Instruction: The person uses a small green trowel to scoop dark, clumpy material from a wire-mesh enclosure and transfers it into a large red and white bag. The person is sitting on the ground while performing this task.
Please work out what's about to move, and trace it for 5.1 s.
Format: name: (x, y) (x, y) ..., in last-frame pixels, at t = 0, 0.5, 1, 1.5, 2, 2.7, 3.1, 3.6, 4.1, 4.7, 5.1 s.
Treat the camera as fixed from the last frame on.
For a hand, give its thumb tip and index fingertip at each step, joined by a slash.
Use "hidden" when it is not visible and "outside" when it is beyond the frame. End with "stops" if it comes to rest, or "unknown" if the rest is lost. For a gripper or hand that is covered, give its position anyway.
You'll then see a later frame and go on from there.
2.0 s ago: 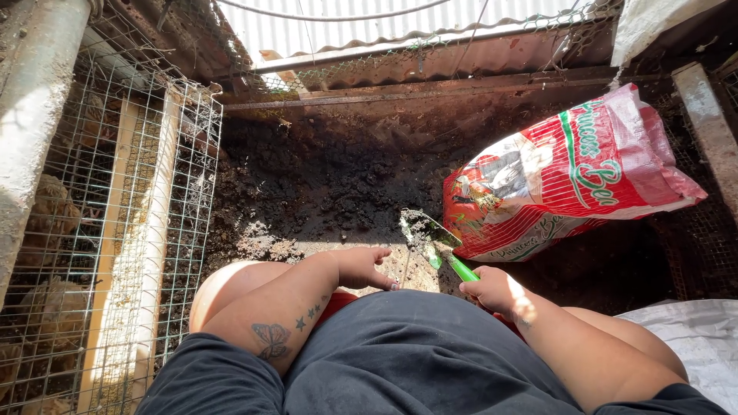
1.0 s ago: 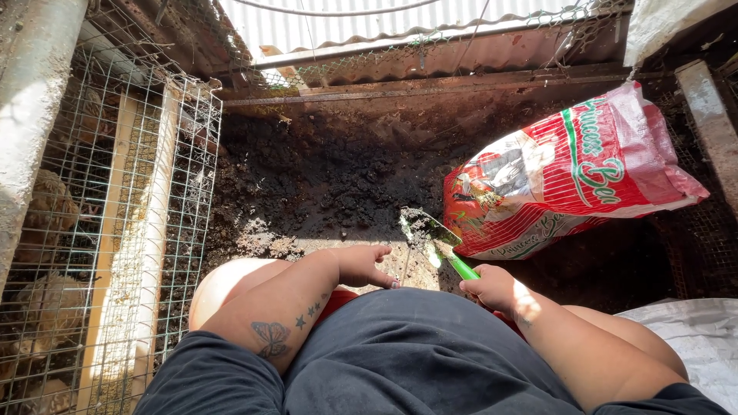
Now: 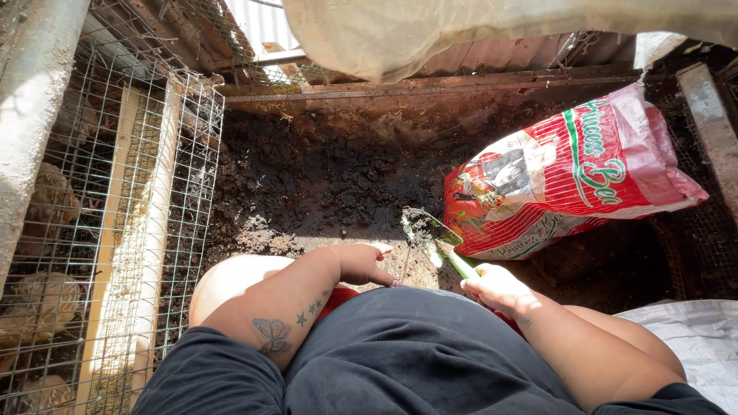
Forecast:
left hand: (393, 289)/(385, 255) (394, 287)/(388, 251) (397, 288)/(387, 254) (398, 290)/(388, 253) (399, 289)/(388, 253) (401, 289)/(389, 252) (397, 265)/(388, 243) (389, 241)/(389, 248) (390, 241)/(388, 251) (383, 243)/(396, 246) (382, 251)/(398, 257)

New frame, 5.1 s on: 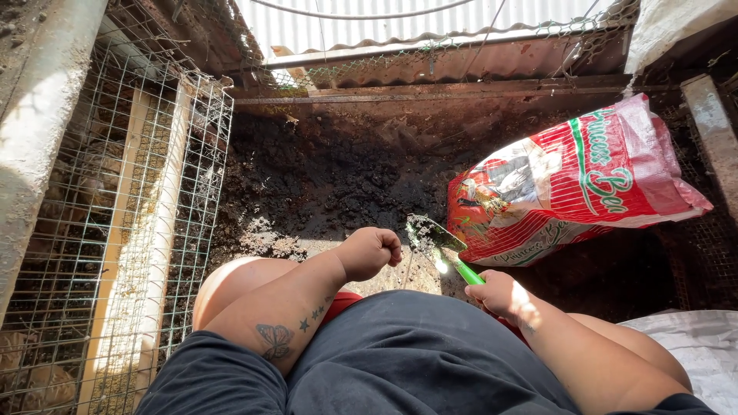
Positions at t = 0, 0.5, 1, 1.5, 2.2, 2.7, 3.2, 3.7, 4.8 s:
left hand: (385, 254)/(400, 261) (383, 256)/(393, 266) (380, 252)/(393, 260) (381, 252)/(400, 248) (384, 255)/(403, 254) (383, 253)/(399, 253) (380, 250)/(400, 231) stops

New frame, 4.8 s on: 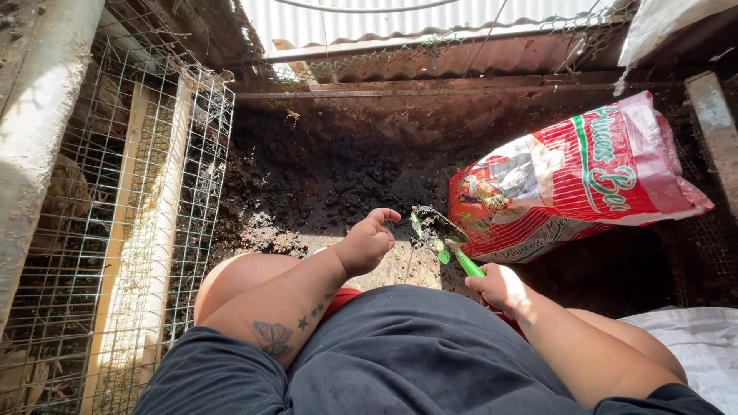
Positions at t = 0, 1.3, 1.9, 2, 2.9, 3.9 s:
left hand: (380, 243)/(399, 219) (375, 233)/(383, 210) (370, 226)/(376, 204) (369, 225)/(375, 202) (378, 222)/(376, 200) (378, 220)/(379, 204)

